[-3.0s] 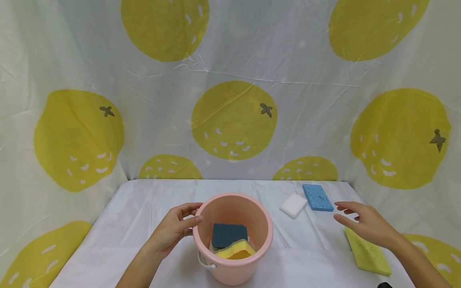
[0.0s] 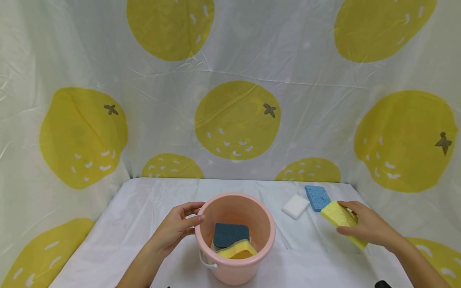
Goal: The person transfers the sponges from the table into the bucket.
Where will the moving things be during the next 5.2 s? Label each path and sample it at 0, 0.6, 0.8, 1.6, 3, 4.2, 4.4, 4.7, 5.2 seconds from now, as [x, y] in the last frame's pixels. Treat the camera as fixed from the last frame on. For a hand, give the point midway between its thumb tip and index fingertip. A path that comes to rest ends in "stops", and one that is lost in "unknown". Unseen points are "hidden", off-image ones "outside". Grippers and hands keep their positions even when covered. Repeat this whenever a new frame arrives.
yellow rectangular sponge: [345, 224] [317, 206] [308, 199] [283, 192] [244, 201] [236, 228] stops
right hand: [343, 217] [314, 199] [304, 194] [278, 188] [239, 201] [245, 204] [251, 201] [262, 197] [278, 193]

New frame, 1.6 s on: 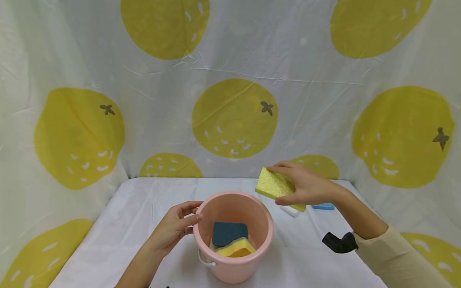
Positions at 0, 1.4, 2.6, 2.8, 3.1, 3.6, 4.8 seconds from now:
yellow rectangular sponge: [280, 190] [242, 199] [234, 227] stops
right hand: [275, 186] [237, 200] [242, 202] [249, 200] [260, 196] [276, 191] [297, 195]

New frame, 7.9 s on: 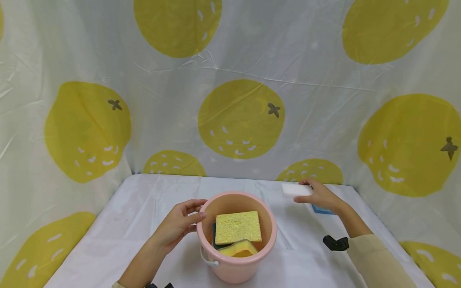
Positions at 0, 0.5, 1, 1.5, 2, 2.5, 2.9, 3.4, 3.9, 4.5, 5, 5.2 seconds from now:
white sponge: [297, 190] [287, 185] [273, 184] [253, 193] [237, 202] [230, 224] stops
right hand: [302, 193] [292, 188] [278, 187] [258, 195] [242, 205] [241, 203] [244, 204] [261, 199] [280, 195] [300, 192] [318, 191] [324, 193]

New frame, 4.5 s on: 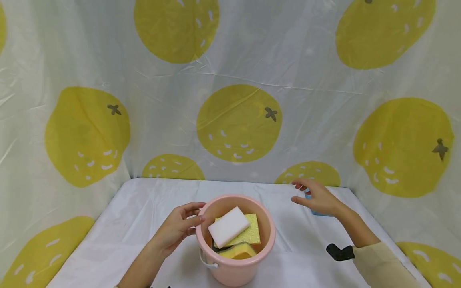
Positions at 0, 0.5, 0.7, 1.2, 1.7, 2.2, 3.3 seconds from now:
light blue sponge: [316, 202] [316, 202] [316, 202] [316, 198] [315, 199] [315, 196] [294, 170]
right hand: [297, 193] [315, 192] [321, 195] [326, 203] [326, 204] [326, 201] [302, 181]

